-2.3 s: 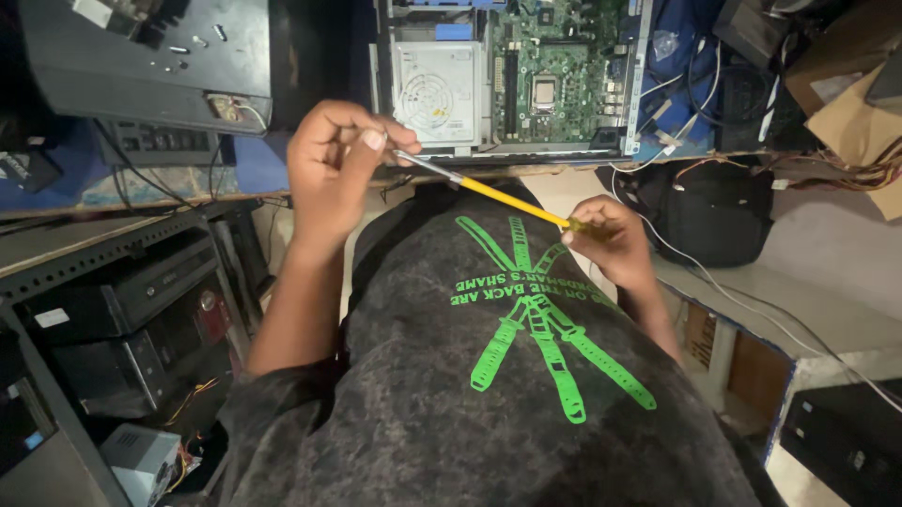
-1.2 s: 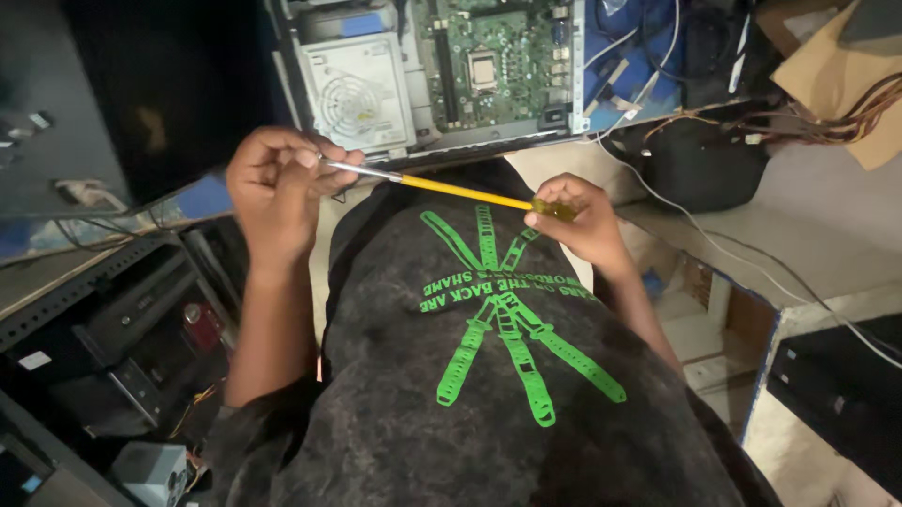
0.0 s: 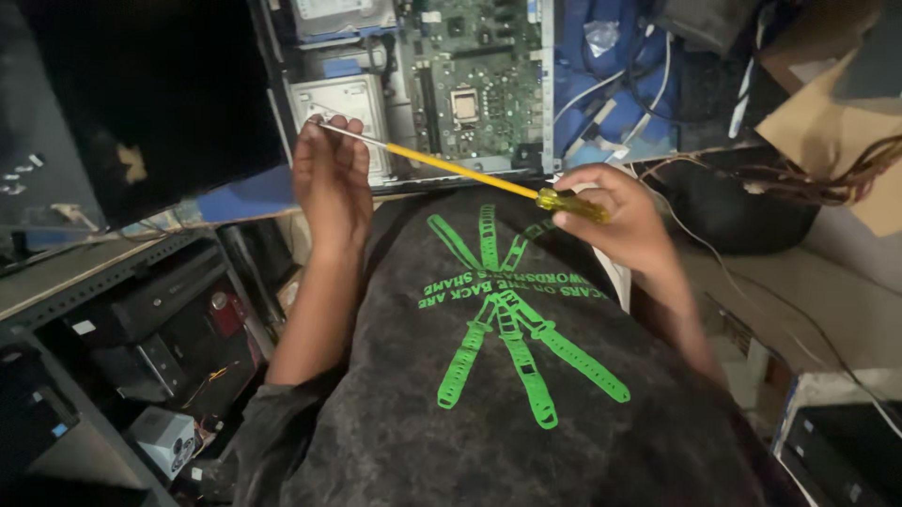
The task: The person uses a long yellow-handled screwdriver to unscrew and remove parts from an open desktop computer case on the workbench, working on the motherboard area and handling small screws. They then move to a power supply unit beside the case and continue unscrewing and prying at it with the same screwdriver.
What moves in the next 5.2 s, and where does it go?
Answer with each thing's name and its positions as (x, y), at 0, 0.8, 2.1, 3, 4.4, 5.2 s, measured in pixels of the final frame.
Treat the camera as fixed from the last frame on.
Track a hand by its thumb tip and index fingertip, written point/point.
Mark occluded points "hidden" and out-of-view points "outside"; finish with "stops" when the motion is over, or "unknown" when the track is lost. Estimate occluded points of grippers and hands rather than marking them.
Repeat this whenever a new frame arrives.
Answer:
long yellow-handled screwdriver: (465, 172) (588, 123) (554, 15) (541, 3) outside outside
left hand: (313, 132)/(321, 121) (445, 75)/(451, 66) (454, 76)/(464, 27) (461, 67)/(468, 21) outside outside
right hand: (560, 219)/(564, 189) (641, 164)/(663, 143) (582, 35)/(589, 8) (558, 19)/outside outside outside

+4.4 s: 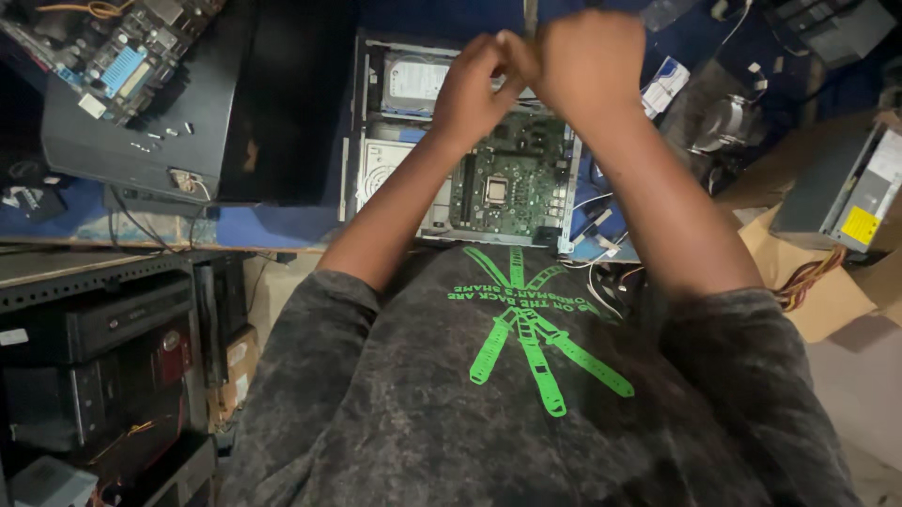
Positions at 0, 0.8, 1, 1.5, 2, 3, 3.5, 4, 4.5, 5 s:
long yellow-handled screwdriver: (516, 63) (509, 85) (507, 86) (504, 87) (503, 79) (542, 101) (638, 194) (659, 227) (637, 243) (621, 250)
left hand: (519, 77)/(519, 53) (516, 97)/(518, 59) (513, 90)/(510, 68) (510, 89)/(511, 34) (511, 86)/(509, 41) (506, 137)/(495, 101) (289, 196)/(288, 189) (201, 145)/(190, 138) (194, 146)/(179, 138) (178, 151)/(167, 148)
right hand: (508, 41)/(549, 54) (503, 52)/(538, 58) (512, 69)/(528, 63) (519, 81)/(508, 59) (527, 87)/(504, 53) (570, 97)/(579, 78) (698, 184)/(718, 173) (730, 232)/(753, 218) (696, 252)/(715, 242) (671, 264)/(695, 254)

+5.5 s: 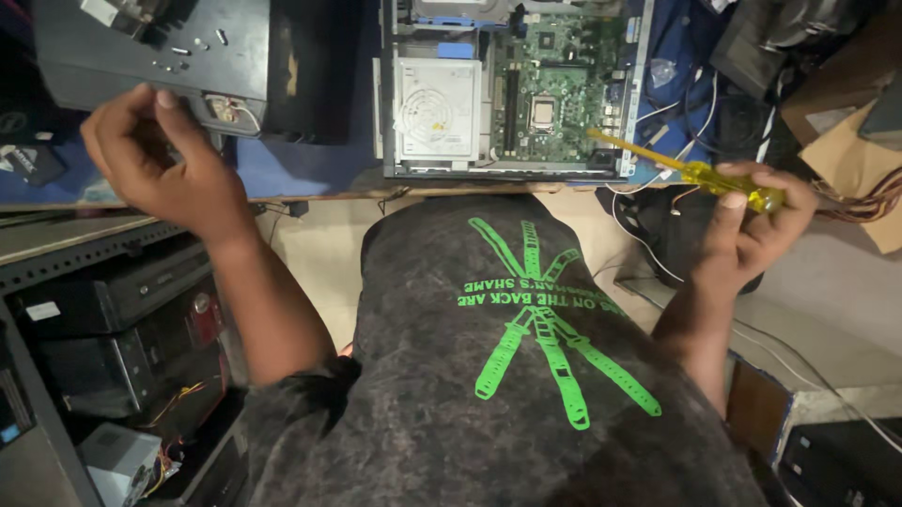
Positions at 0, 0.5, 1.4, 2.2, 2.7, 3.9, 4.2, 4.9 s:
long yellow-handled screwdriver: (676, 165) (662, 175) (676, 178) (567, 200) (504, 170) (436, 122) (425, 93) (431, 122)
open desktop computer case: (514, 68) (514, 68) (514, 68) (514, 68) (480, 69) (483, 10) outside outside
left hand: (160, 96)/(153, 91) (149, 104)/(140, 98) (178, 148)/(165, 146) (548, 221)/(546, 203) (506, 188)/(489, 178) (436, 132)/(433, 117) (422, 85)/(426, 80) (432, 130)/(421, 120)
right hand: (731, 192)/(759, 183) (714, 195)/(741, 187) (731, 207)/(763, 194) (659, 201)/(659, 182) (584, 180)/(586, 163) (534, 127)/(532, 146) (523, 100)/(520, 118) (656, 130)/(655, 121)

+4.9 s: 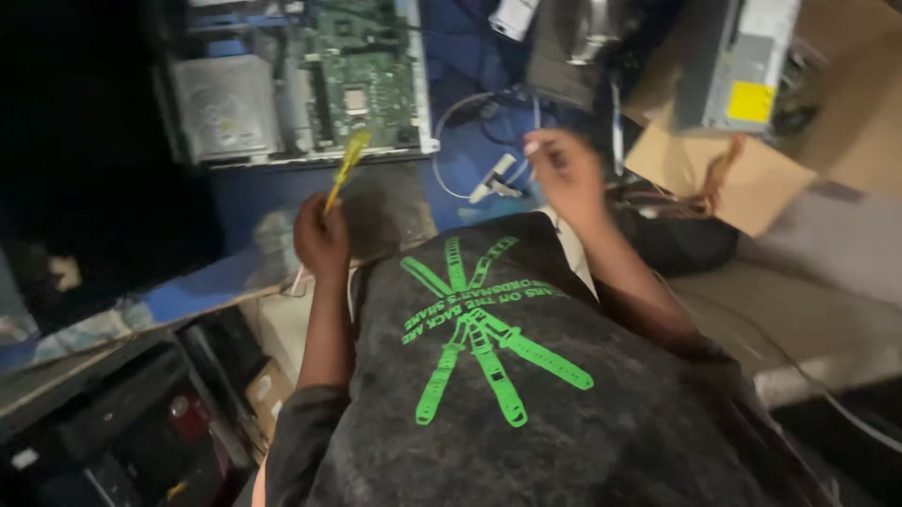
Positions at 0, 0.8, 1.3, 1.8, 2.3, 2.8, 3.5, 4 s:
long yellow-handled screwdriver: (334, 194) (374, 233) (365, 245) (360, 229) (353, 211) (365, 219) (325, 274) (403, 245)
grey power supply with yellow sticker: (736, 59) (738, 39) (753, 66) (457, 197) (397, 213) (397, 208) (366, 225) (366, 225)
left hand: (337, 202)/(324, 196) (375, 239)/(370, 232) (369, 249)/(363, 243) (386, 243)/(364, 227) (376, 242)/(354, 205) (379, 238)/(365, 204) (346, 284)/(351, 267) outside
right hand: (531, 151)/(531, 142) (706, 60)/(772, 33) (727, 111)/(809, 41) (488, 231)/(481, 167) (434, 222)/(403, 185) (431, 228)/(412, 178) (421, 255)/(412, 241) (466, 254)/(463, 236)

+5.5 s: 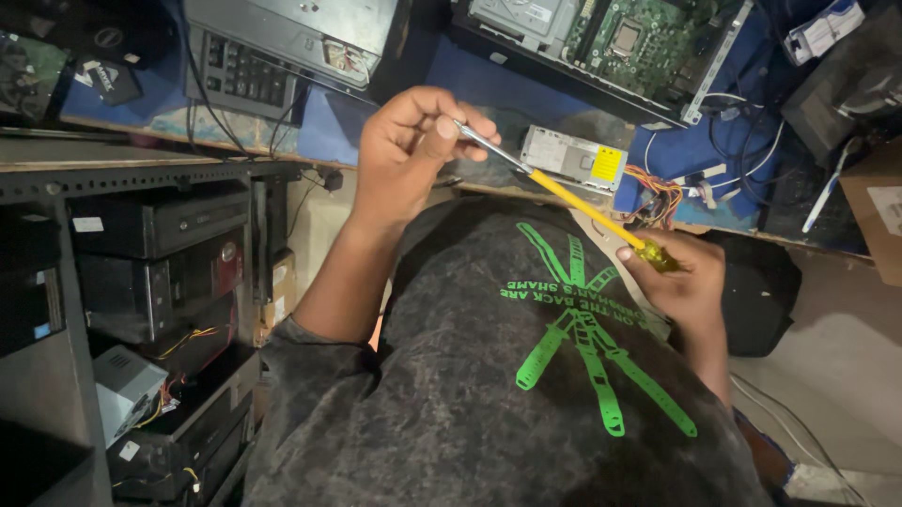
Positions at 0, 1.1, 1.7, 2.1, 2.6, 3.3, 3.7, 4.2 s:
long yellow-handled screwdriver: (571, 199) (662, 228) (730, 272) (726, 271) (689, 271) (681, 267) (676, 241) (688, 219)
grey power supply with yellow sticker: (572, 159) (572, 159) (553, 168) (549, 171) (552, 170) (553, 170) (555, 169) (560, 169)
left hand: (449, 118)/(460, 115) (534, 121)/(545, 119) (568, 203)/(596, 155) (567, 199)/(593, 163) (569, 202)/(596, 162) (567, 204)/(597, 162) (572, 203)/(600, 161) (581, 204)/(607, 164)
right hand: (621, 251)/(637, 232) (758, 343)/(769, 329) (781, 363)/(793, 364) (768, 343)/(777, 344) (730, 333)/(737, 333) (716, 317)/(727, 317) (684, 269)/(706, 255) (710, 238)/(742, 247)

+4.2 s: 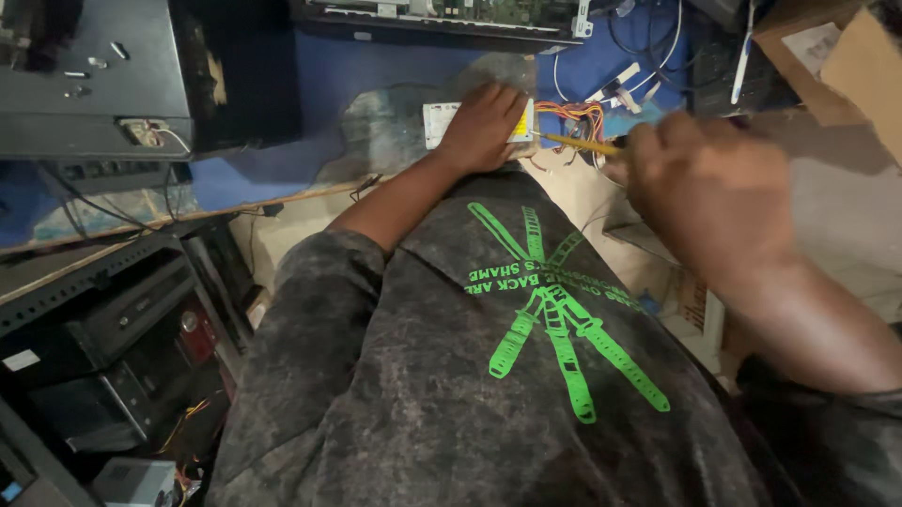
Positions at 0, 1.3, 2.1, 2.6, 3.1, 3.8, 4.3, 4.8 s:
long yellow-handled screwdriver: (603, 148) (612, 152) (602, 156) (621, 150) (627, 148) (613, 142) stops
right hand: (630, 161)/(662, 161) (648, 154)/(678, 165) (618, 164)/(675, 183) (659, 151)/(688, 152) (653, 158)/(689, 157) (621, 152)/(671, 163) (645, 145)/(698, 169) (671, 167)/(682, 156)

